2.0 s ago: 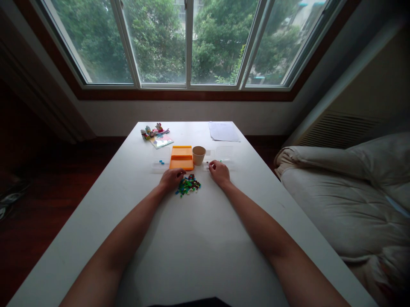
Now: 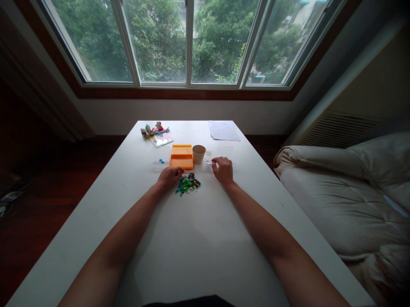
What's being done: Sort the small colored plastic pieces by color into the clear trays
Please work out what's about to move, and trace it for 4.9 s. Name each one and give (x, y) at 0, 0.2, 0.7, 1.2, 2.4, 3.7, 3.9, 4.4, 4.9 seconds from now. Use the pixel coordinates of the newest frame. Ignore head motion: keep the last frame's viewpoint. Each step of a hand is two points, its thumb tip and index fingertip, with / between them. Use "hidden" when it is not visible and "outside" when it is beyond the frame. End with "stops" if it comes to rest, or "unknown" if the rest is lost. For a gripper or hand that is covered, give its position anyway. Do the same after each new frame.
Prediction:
small light blue plastic piece: hidden hidden hidden (177, 175) (155, 161) (154, 165) stops
small brown plastic piece: hidden hidden hidden hidden hidden (197, 174) (198, 174) (212, 162) (211, 161)
left hand: (182, 174)/(184, 173) (183, 175)/(185, 174) (178, 175)/(181, 174) (179, 179)/(179, 179) (159, 161)/(158, 160) (179, 175)/(180, 173) stops
right hand: (214, 163)/(212, 163) (205, 169)/(202, 169) (204, 171)/(201, 171) (204, 172)/(200, 172) (202, 173)/(200, 174) (199, 175)/(197, 175) (199, 174)/(199, 175) (215, 161)/(212, 160) (214, 161)/(212, 160)

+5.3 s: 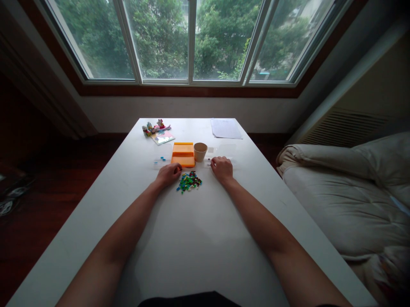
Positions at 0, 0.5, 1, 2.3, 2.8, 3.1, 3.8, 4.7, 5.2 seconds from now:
right hand: (212, 162)/(212, 164) (212, 161)/(212, 160) (208, 163)/(208, 148) (208, 159)/(206, 145) (208, 160)/(203, 145) (208, 157)/(202, 143) (211, 150)/(207, 148) (210, 160)/(210, 159) (199, 169)/(197, 168)

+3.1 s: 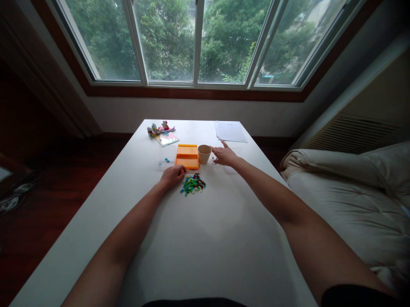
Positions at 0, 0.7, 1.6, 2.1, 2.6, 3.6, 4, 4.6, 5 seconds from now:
small brown plastic piece: hidden hidden hidden hidden (200, 174) (214, 160) stops
right hand: (214, 161)/(208, 147) (218, 154)/(213, 152) (216, 164)/(216, 163) (206, 173)/(203, 171) (202, 175)/(200, 173) (216, 161)/(216, 163) (231, 160)/(229, 160) (228, 163)/(227, 163) (209, 170)/(207, 170)

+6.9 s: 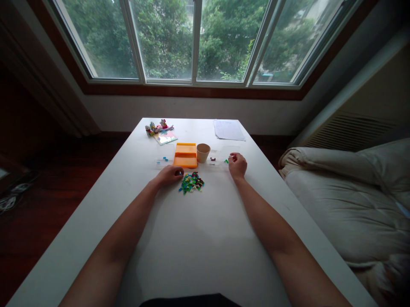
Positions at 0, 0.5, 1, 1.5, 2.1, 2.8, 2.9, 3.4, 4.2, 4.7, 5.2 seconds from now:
small blue plastic piece: (180, 173) (178, 172) (167, 159) (166, 159) (166, 159) (166, 159) (166, 159) hidden hidden hidden hidden
small yellow plastic piece: hidden hidden hidden hidden (185, 174) (177, 166) (177, 165) (178, 164) (179, 164) (183, 164) (183, 164)
left hand: (182, 176)/(183, 176) (179, 175)/(181, 175) (169, 160)/(168, 158) (177, 167)/(179, 165) (186, 174)/(187, 174) (180, 167)/(182, 166) (180, 166)/(182, 165) (178, 165)/(182, 160) (180, 167)/(183, 163) (184, 179)/(186, 178) (184, 181)/(185, 180)
right hand: (232, 157)/(231, 155) (229, 157)/(226, 156) (217, 162)/(214, 161) (212, 166)/(209, 165) (210, 168)/(206, 167) (209, 169)/(206, 169) stops

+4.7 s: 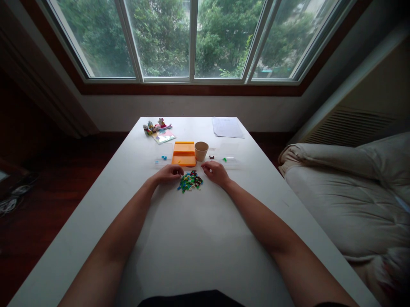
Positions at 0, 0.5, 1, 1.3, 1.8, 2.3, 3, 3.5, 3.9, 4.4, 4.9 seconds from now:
small yellow plastic piece: hidden (181, 174) (176, 164) (178, 160) (180, 161) hidden hidden hidden hidden hidden hidden
small blue plastic piece: hidden hidden hidden hidden hidden (182, 174) (162, 158) stops
small brown plastic piece: hidden hidden hidden hidden hidden hidden hidden hidden (198, 172) (202, 168) (211, 159)
left hand: (181, 177)/(184, 176) (181, 179)/(182, 178) (178, 165)/(178, 163) (176, 162)/(177, 156) (183, 174)/(184, 174) (182, 176)/(184, 176) (164, 157)/(163, 157) (171, 161)/(173, 160) (179, 167)/(181, 166) stops
right hand: (205, 168)/(202, 168) (205, 168)/(202, 168) (205, 168)/(202, 168) (205, 168)/(202, 168) (205, 168)/(202, 168) (205, 168)/(202, 168) (205, 169)/(202, 168) (201, 172)/(197, 170) (198, 173)/(195, 172) (202, 168)/(202, 169) (214, 156)/(214, 155)

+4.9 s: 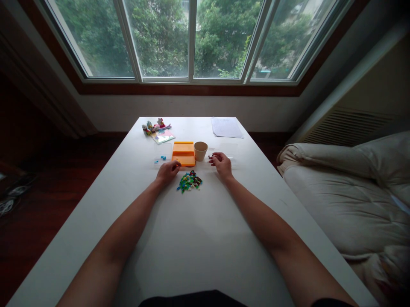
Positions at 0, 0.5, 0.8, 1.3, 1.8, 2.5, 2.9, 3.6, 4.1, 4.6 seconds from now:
small pale plastic piece: hidden hidden hidden hidden hidden (195, 173) (195, 172) (194, 167) (203, 144) hidden
right hand: (213, 156)/(213, 155) (205, 164)/(203, 164) (197, 174)/(192, 173) (195, 174)/(191, 174) (196, 174)/(194, 174) (196, 175)/(194, 173) (195, 175)/(194, 174) (195, 167)/(195, 167) (204, 146)/(203, 144) (198, 154)/(196, 154)

